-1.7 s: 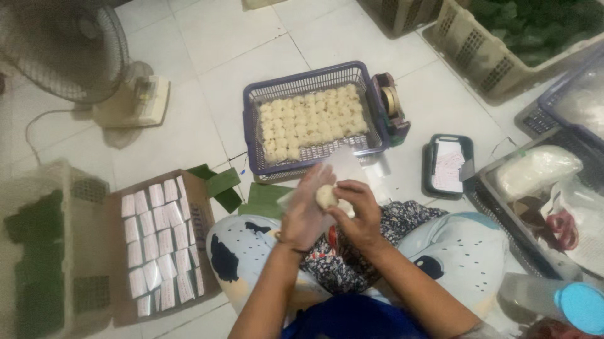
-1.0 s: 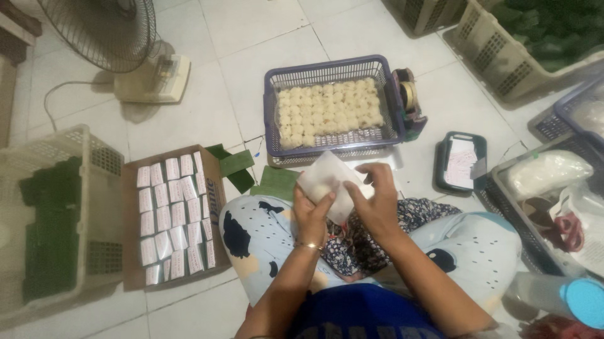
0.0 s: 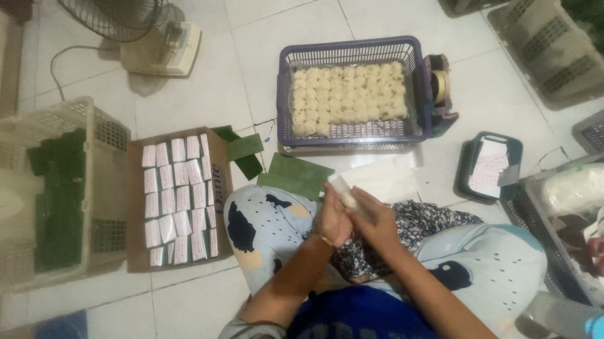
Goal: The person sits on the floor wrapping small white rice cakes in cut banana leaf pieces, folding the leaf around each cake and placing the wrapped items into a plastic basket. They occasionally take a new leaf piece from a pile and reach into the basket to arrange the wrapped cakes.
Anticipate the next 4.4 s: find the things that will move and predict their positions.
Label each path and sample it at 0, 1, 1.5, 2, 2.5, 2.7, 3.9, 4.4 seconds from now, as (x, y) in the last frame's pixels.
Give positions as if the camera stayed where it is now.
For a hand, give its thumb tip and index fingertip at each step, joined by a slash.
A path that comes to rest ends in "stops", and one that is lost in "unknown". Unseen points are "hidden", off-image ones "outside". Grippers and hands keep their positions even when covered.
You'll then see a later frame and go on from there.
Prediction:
white rice cake: (348, 200) (363, 199) (395, 189) (339, 195) hidden hidden hidden hidden
translucent plastic wrapping sheet: (342, 190) (356, 195) (387, 185) (343, 196) hidden hidden hidden hidden
banana leaf wrapper: (299, 173) (299, 173) (292, 168) (325, 204) (351, 183) (350, 182) (372, 190) (382, 186)
left hand: (329, 183)/(353, 182) (286, 164)/(282, 151) (289, 160)/(291, 157) (312, 177)/(345, 172) (343, 192)/(346, 173) (353, 195)/(343, 164) (351, 173)/(347, 174) (363, 161)/(346, 154)
right hand: (352, 208)/(354, 190) (365, 204)/(361, 194) (394, 191)/(395, 181) (345, 199)/(350, 184) (356, 196)/(354, 176) (359, 192)/(368, 169) (374, 194)/(381, 187) (380, 190)/(387, 181)

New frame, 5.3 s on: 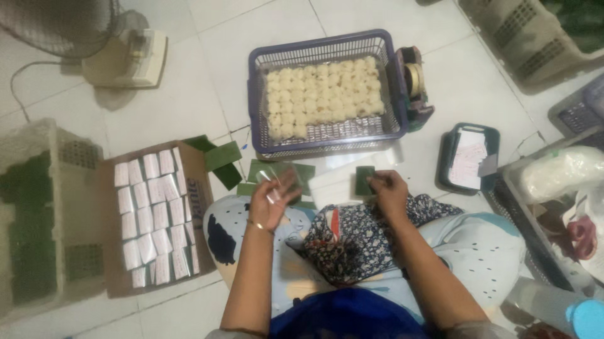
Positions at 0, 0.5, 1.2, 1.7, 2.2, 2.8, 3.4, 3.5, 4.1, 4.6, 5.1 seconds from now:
banana leaf wrapper: (365, 181) (327, 190) (309, 206) (321, 200) (319, 203) (320, 206) (323, 206) (323, 206) (327, 208) (314, 213) (313, 215)
clear plastic film: (279, 182) (323, 192) (322, 197) (321, 200) (319, 203) (320, 206) (323, 206) (323, 206) (327, 208) hidden hidden
printed paper label: hidden hidden hidden hidden hidden hidden hidden (469, 153) (469, 161) (352, 237) (338, 204)
left hand: (277, 179)/(277, 183) (319, 194)/(318, 175) (317, 198)/(306, 188) (325, 194)/(317, 181) (325, 195)/(318, 183) (325, 199)/(318, 185) (330, 200)/(324, 188) (330, 199)/(324, 187) (334, 202)/(327, 188) (321, 207)/(318, 188) (320, 216)/(306, 186)
right hand: (367, 179)/(372, 173) (337, 192)/(340, 182) (363, 195)/(365, 180) (462, 164)/(468, 164) (460, 169)/(463, 172) (458, 166)/(464, 164) (462, 162)/(470, 161) (459, 167)/(468, 167) (471, 163)/(478, 162) (366, 245)/(364, 235) (345, 209)/(343, 197)

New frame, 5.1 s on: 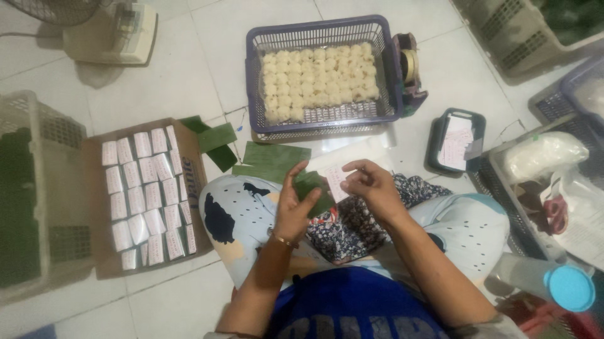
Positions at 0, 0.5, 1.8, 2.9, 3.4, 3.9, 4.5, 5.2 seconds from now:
banana leaf wrapper: (313, 191) (312, 190) (332, 180) (348, 159) (348, 191) (228, 207) (132, 255) hidden
printed paper label: (338, 181) (315, 193) hidden (347, 152) (279, 183) (229, 206) (139, 249) hidden
left hand: (321, 192)/(306, 163) (321, 186)/(306, 164) (318, 171)/(321, 170) (346, 178)/(344, 177) (343, 204)/(339, 193) (227, 213)/(223, 201) (152, 249)/(134, 253) (138, 240)/(132, 240)
right hand: (344, 186)/(343, 174) (329, 195)/(325, 185) (415, 92)/(413, 97) (361, 169)/(362, 151) (351, 195)/(342, 179) (310, 207)/(303, 169) (335, 178)/(337, 159) (372, 175)/(373, 164)

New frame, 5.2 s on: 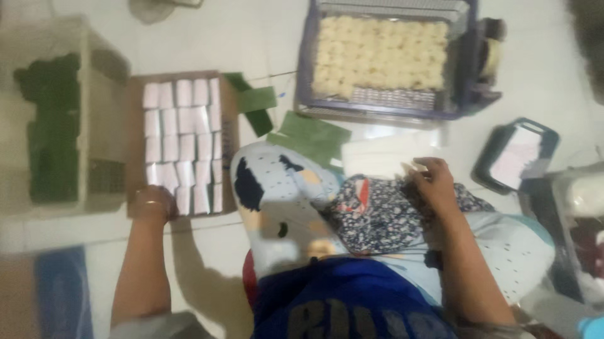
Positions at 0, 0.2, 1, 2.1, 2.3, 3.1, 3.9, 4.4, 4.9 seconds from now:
white rice cake: hidden (345, 91) (345, 91) (345, 91) (348, 91) (361, 88) (374, 151) (368, 160) (367, 166)
translucent plastic wrapping sheet: hidden (390, 157) (399, 160) outside (344, 61) (351, 84) (381, 154) (366, 145) (369, 148)
left hand: (166, 187)/(161, 186) (223, 138)/(215, 134) (398, 166)/(390, 164) (310, 40)/(315, 4) (343, 82)/(344, 81) (363, 79)/(364, 81) (357, 148)/(364, 135) (365, 157)/(342, 117) (371, 164)/(366, 132)
right hand: (413, 172)/(416, 160) (448, 157)/(447, 155) (430, 152)/(430, 154) (405, 154)/(397, 153) (405, 156)/(397, 155) (404, 155)/(397, 154) (375, 164)/(381, 146) (366, 159)/(364, 147) (364, 170)/(368, 153)

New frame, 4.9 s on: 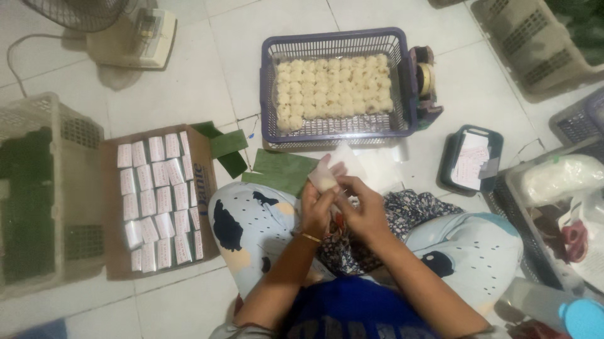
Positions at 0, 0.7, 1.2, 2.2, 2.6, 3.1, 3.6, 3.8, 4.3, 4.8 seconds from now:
white rice cake: (332, 191) (356, 187) (356, 187) (340, 179) (332, 190) hidden hidden hidden hidden hidden
translucent plastic wrapping sheet: (334, 174) (348, 181) (347, 183) (331, 182) (333, 190) hidden hidden hidden hidden hidden
banana leaf wrapper: (284, 167) (284, 167) (284, 167) (318, 190) (341, 185) (334, 177) (335, 178) (335, 178) (347, 185) (362, 181)
left hand: (336, 188)/(328, 160) (325, 174)/(323, 173) (272, 166)/(259, 146) (290, 171)/(317, 176) (304, 173)/(327, 151) (335, 186)/(309, 151) (332, 184)/(312, 146) (336, 182)/(311, 152) (333, 177)/(326, 172) (352, 155)/(338, 151)
right hand: (330, 195)/(332, 179) (365, 179)/(357, 173) (358, 190)/(356, 180) (345, 180)/(340, 168) (343, 193)/(345, 183) (345, 185)/(353, 166) (337, 190)/(341, 170) (344, 187)/(347, 170) (353, 189)/(358, 185) (364, 184)/(368, 173)

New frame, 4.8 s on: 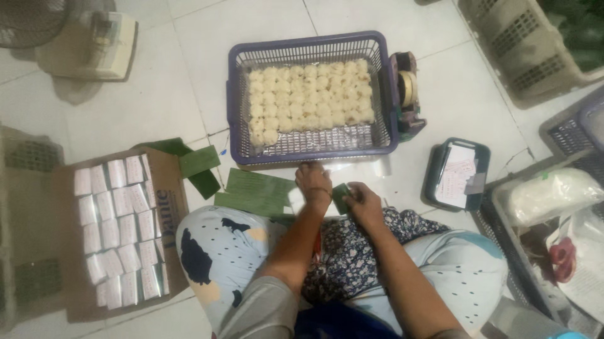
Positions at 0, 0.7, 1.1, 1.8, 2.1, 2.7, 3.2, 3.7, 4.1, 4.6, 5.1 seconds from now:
banana leaf wrapper: (342, 198) (339, 190) (315, 195) (298, 212) (281, 210) (295, 215) (294, 216) (288, 220) (285, 222) (286, 215) (311, 217)
clear plastic film: (328, 170) (281, 189) (309, 200) (292, 208) (285, 211) (296, 218) hidden hidden hidden hidden hidden
printed paper label: hidden hidden hidden hidden (459, 162) (459, 165) (458, 167) (311, 215) (286, 229) (283, 213) hidden
left hand: (332, 168)/(318, 163) (280, 187)/(280, 186) (305, 203)/(300, 185) (309, 211)/(301, 194) (287, 210)/(279, 192) (302, 214)/(296, 194) (300, 216)/(291, 193) (293, 224)/(280, 195) (293, 223)/(280, 198) (288, 221)/(282, 195) (296, 207)/(301, 206)
right hand: (345, 198)/(349, 185) (342, 192)/(345, 177) (326, 203)/(331, 192) (353, 202)/(351, 195) (453, 176)/(461, 177) (456, 171)/(457, 177) (458, 151)/(459, 153) (320, 218)/(320, 201) (302, 234)/(299, 223) (299, 238)/(291, 217) (422, 131)/(421, 126)

